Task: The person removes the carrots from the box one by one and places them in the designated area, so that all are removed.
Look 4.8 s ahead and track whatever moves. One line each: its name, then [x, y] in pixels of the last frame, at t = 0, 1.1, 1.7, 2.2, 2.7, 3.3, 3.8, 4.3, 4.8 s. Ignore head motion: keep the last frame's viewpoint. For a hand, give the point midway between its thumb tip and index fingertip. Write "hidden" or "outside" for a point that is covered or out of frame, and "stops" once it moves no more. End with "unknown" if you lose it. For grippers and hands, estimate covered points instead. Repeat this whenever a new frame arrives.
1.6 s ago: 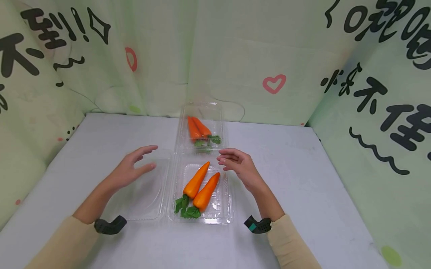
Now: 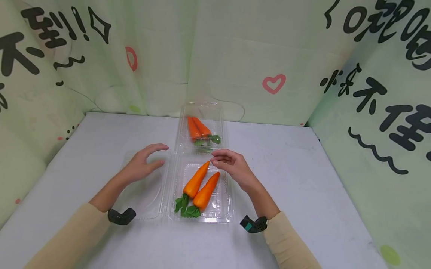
left hand: [174, 155] [182, 162] [182, 163] unknown
right hand: [219, 158] [214, 165] [211, 172] [208, 182] [208, 187] [208, 194] stops

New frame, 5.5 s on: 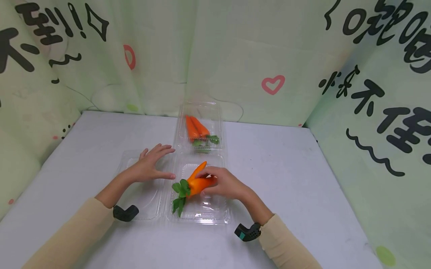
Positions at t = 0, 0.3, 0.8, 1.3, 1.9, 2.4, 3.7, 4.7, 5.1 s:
orange carrot with green leaves: [201, 184] [201, 179] [202, 170] [205, 168] [215, 161] [223, 159] [236, 160] [238, 163] [238, 165]
right hand: [204, 185] [204, 180] [207, 170] [210, 166] [219, 158] [227, 157] [240, 157] [242, 160] [242, 161]

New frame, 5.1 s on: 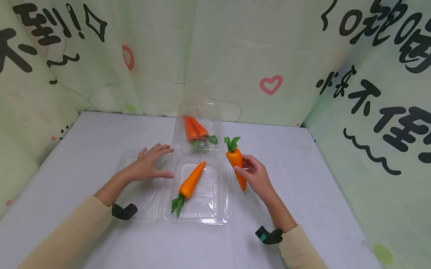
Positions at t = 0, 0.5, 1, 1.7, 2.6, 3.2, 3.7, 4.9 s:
orange carrot with green leaves: [237, 164] [238, 166] [239, 167] [239, 169] [238, 171] [239, 172] [239, 174] [240, 175]
right hand: [240, 161] [241, 162] [241, 164] [242, 165] [241, 166] [241, 167] [242, 169] [242, 171]

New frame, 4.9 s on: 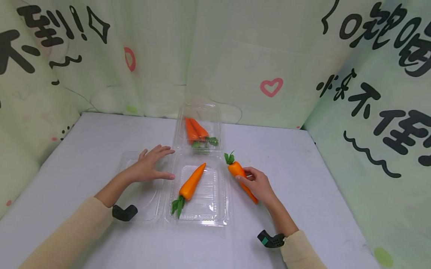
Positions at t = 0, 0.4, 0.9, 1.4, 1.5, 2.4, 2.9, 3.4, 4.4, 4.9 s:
right hand: [243, 172] [243, 172] [242, 173] [243, 174] [243, 174] [244, 175] [245, 173] [245, 170] [239, 166] [237, 166]

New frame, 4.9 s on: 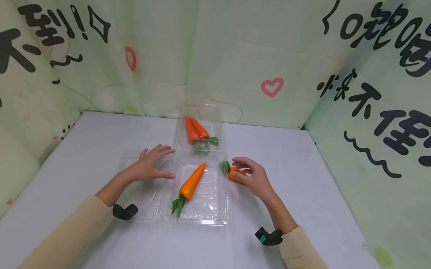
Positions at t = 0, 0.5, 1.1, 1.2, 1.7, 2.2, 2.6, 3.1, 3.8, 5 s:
right hand: [237, 166] [235, 165] [232, 165] [232, 165] [230, 165] [228, 165] [227, 166] [223, 166] [220, 167] [212, 168]

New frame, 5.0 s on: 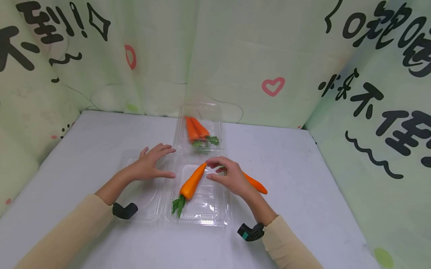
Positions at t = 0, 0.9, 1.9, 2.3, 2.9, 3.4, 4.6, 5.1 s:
right hand: [213, 168] [208, 169] [204, 171] [203, 172] [202, 176] [200, 178] [201, 179] [202, 181]

